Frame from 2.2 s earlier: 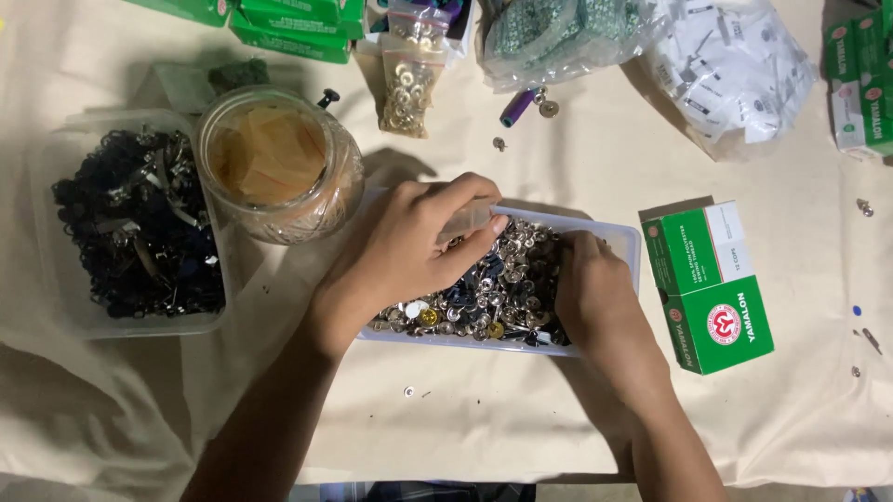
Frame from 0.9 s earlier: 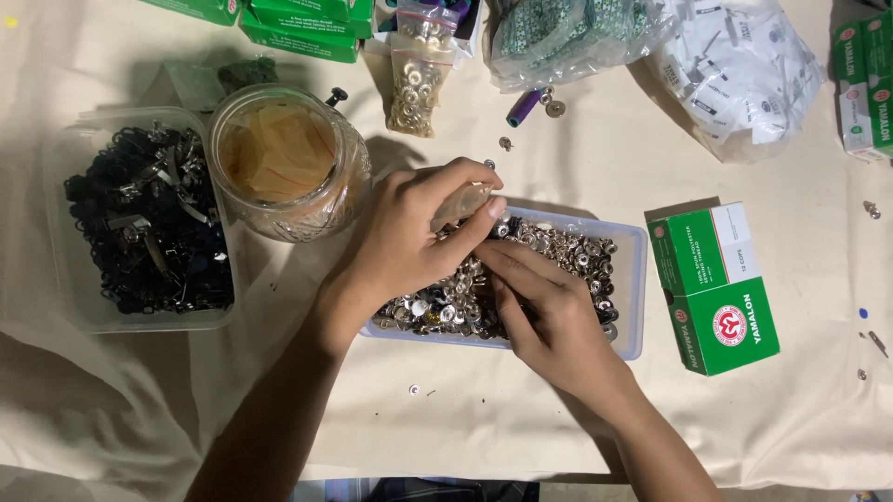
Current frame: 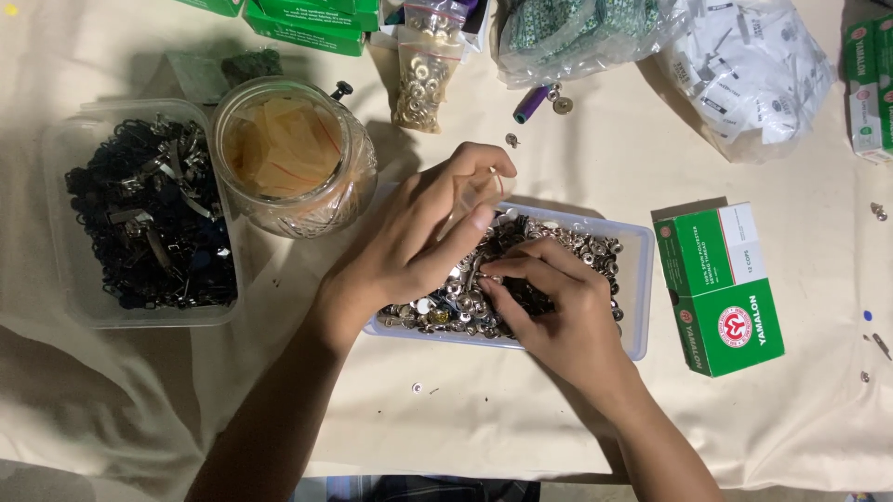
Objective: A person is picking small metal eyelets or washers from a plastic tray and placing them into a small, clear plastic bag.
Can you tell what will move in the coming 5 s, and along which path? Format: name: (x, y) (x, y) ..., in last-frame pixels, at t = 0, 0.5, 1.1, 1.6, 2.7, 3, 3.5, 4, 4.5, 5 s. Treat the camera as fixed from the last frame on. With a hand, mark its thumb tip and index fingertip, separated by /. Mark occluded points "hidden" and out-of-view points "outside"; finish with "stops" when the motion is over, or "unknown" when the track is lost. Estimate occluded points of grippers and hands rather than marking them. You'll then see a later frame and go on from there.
small clear plastic bag: (474, 195) (474, 205) (477, 208) (472, 201) (486, 219) (497, 245) (487, 232) (476, 170) (472, 188) (475, 197)
small metal eyelet: hidden hidden hidden hidden (563, 246) (541, 242) hidden hidden hidden hidden
left hand: (485, 208)/(507, 180) (513, 218)/(513, 189) (505, 227)/(517, 196) (506, 208)/(513, 184) (525, 249)/(522, 186) (521, 275)/(543, 221) (521, 267)/(532, 206) (470, 164)/(502, 154) (493, 186)/(512, 170) (499, 201)/(513, 180)
right hand: (487, 282)/(483, 270) (513, 271)/(506, 251) (520, 258)/(521, 251) (483, 272)/(469, 255) (572, 246)/(569, 239) (544, 254)/(544, 240) (555, 267)/(543, 250) (476, 290)/(451, 251) (500, 268)/(496, 252) (456, 319)/(448, 290)

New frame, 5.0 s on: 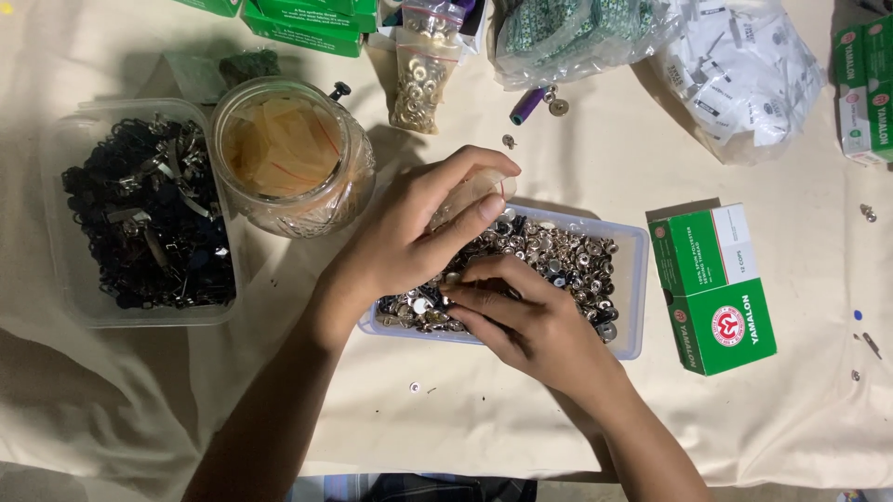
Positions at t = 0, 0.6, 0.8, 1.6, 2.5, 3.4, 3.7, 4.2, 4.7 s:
small clear plastic bag: (474, 197) (491, 244) (490, 243) (469, 191) (470, 203) (481, 221) (488, 237) (490, 233) (485, 200)
small metal eyelet: (445, 298) (541, 248) hidden hidden hidden hidden hidden hidden hidden
small metal eyelet: hidden hidden hidden hidden hidden (531, 240) (558, 240) (547, 243) hidden
left hand: (499, 200)/(512, 180) (528, 293)/(542, 221) (526, 288)/(539, 220) (505, 200)/(516, 177) (514, 212)/(515, 189) (527, 253)/(524, 198) (525, 288)/(531, 204) (528, 269)/(533, 211) (505, 202)/(516, 189)
right hand: (454, 318)/(447, 288) (551, 258)/(553, 255) (538, 263)/(536, 260) (481, 304)/(475, 285) (500, 279)/(479, 273) (536, 247)/(533, 238) (574, 246)/(574, 236) (564, 258)/(563, 244) (517, 257)/(520, 238)

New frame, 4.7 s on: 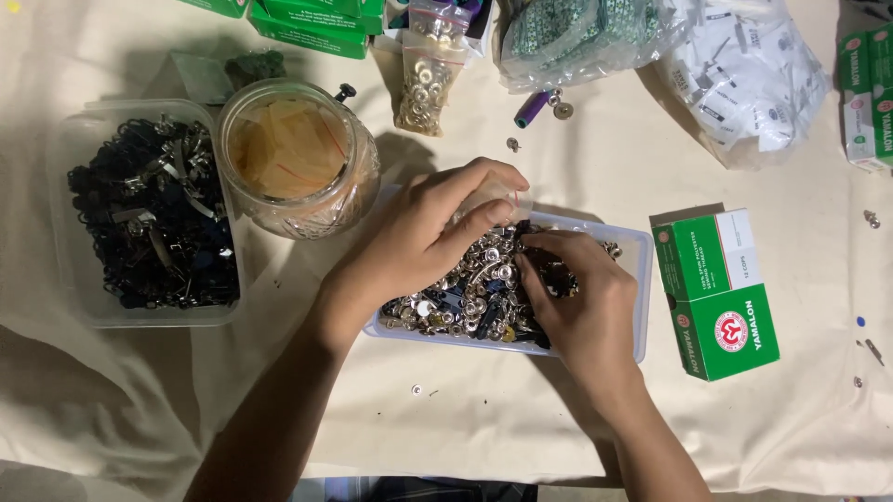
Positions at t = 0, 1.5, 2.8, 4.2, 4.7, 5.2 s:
small clear plastic bag: (490, 204) (495, 225) (492, 240) (481, 235) (495, 251) (494, 256)
left hand: (510, 205)/(521, 192) (509, 232)/(510, 205) (492, 249)/(507, 219) (513, 241)/(518, 225) (484, 250)/(521, 235) (518, 277)/(525, 244)
right hand: (521, 260)/(523, 241) (530, 252)/(529, 246) (543, 254)/(541, 238) (546, 257)/(524, 251) (521, 265)/(517, 243) (540, 270)/(550, 260)

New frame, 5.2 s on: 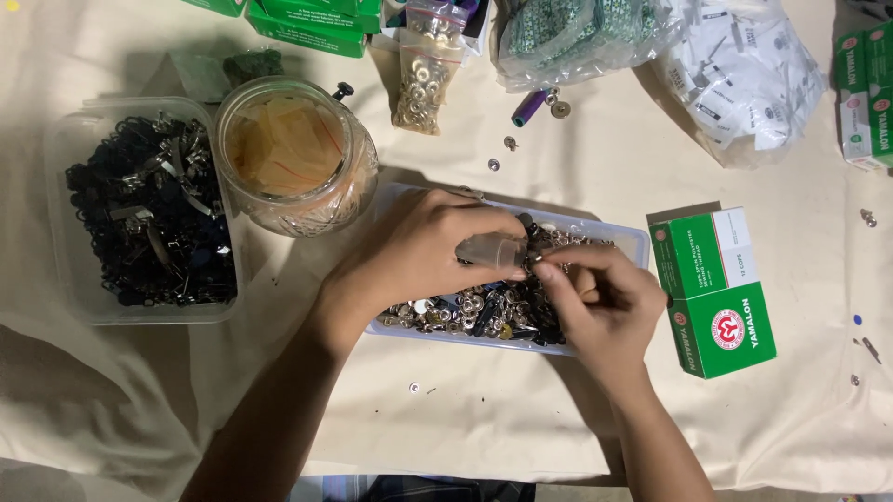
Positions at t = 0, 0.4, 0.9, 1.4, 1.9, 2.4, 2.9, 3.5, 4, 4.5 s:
small clear plastic bag: (491, 252) (496, 247) (499, 253) (496, 254) (502, 258) (491, 209) (491, 214) (492, 223) (491, 225) (481, 234)
small metal eyelet: (536, 259) (553, 254) (560, 250) (537, 267) hidden hidden hidden hidden hidden hidden
left hand: (516, 274)/(523, 241) (528, 281)/(536, 221) (513, 268)/(529, 234) (520, 283)/(523, 247) (512, 285)/(528, 246) (520, 223)/(519, 193) (518, 232)/(521, 196) (524, 241)/(526, 202) (521, 246)/(521, 203) (507, 254)/(520, 210)
right hand: (538, 267)/(547, 257) (566, 270)/(547, 218) (585, 255)/(571, 243) (566, 274)/(551, 264) (550, 271)/(579, 253) (526, 313)/(524, 294) (575, 280)/(565, 266) (547, 285)/(535, 266) (543, 282)/(533, 269) (557, 255)/(556, 239)

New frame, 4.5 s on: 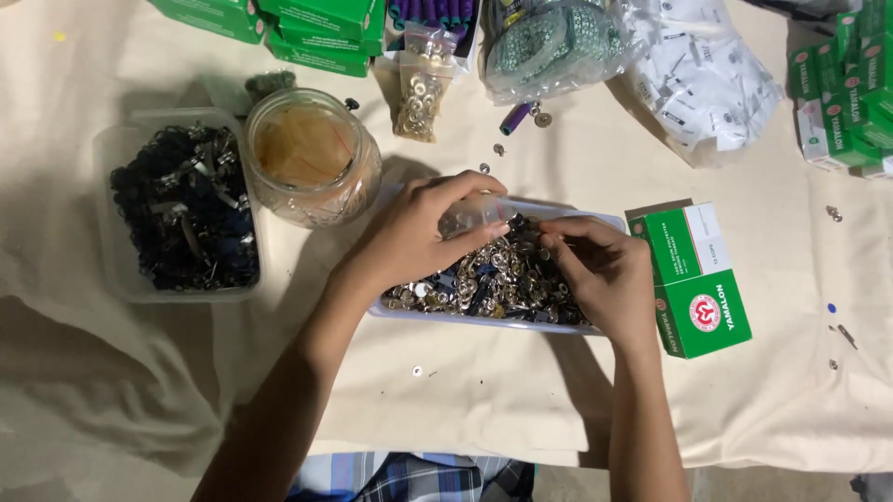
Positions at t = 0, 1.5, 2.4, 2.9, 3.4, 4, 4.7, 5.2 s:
small clear plastic bag: (474, 216) (428, 210) (428, 205) (426, 200) (413, 195) (422, 210) (417, 210) (427, 204)
left hand: (497, 233)/(508, 195) (446, 229)/(450, 184) (439, 231)/(442, 154) (440, 220)/(450, 168) (423, 211)/(436, 163) (429, 225)/(430, 189) (439, 227)/(450, 195) (433, 224)/(450, 174)
right hand: (543, 241)/(542, 226) (597, 202)/(597, 191) (556, 229)/(545, 220) (453, 258)/(455, 232) (466, 237)/(453, 225) (430, 274)/(436, 250) (468, 260)/(478, 239) (463, 248)/(473, 226)

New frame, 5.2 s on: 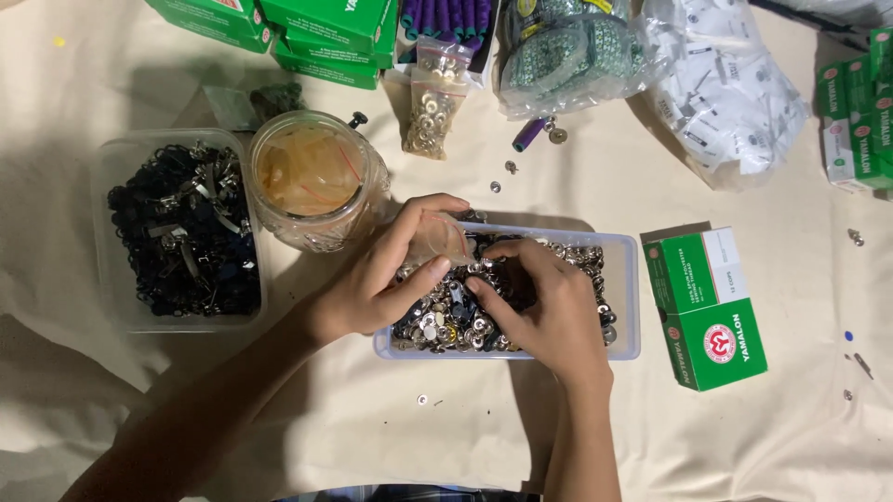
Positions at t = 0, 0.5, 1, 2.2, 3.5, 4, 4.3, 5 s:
small clear plastic bag: (438, 241) (437, 244) (438, 249) (448, 248) (447, 248) (456, 257) (458, 256) (463, 264)
left hand: (444, 264)/(463, 209) (452, 261)/(465, 220) (467, 288)/(472, 215) (480, 266)/(479, 229) (470, 270)/(472, 238) (479, 276)/(485, 236) (485, 271)/(486, 227) (488, 252)/(486, 265)
right hand: (474, 282)/(485, 259) (496, 274)/(486, 274) (472, 285)/(467, 274) (480, 275)/(481, 264) (486, 268)/(476, 241) (524, 284)/(516, 268) (525, 282)/(518, 263) (530, 284)/(532, 279)

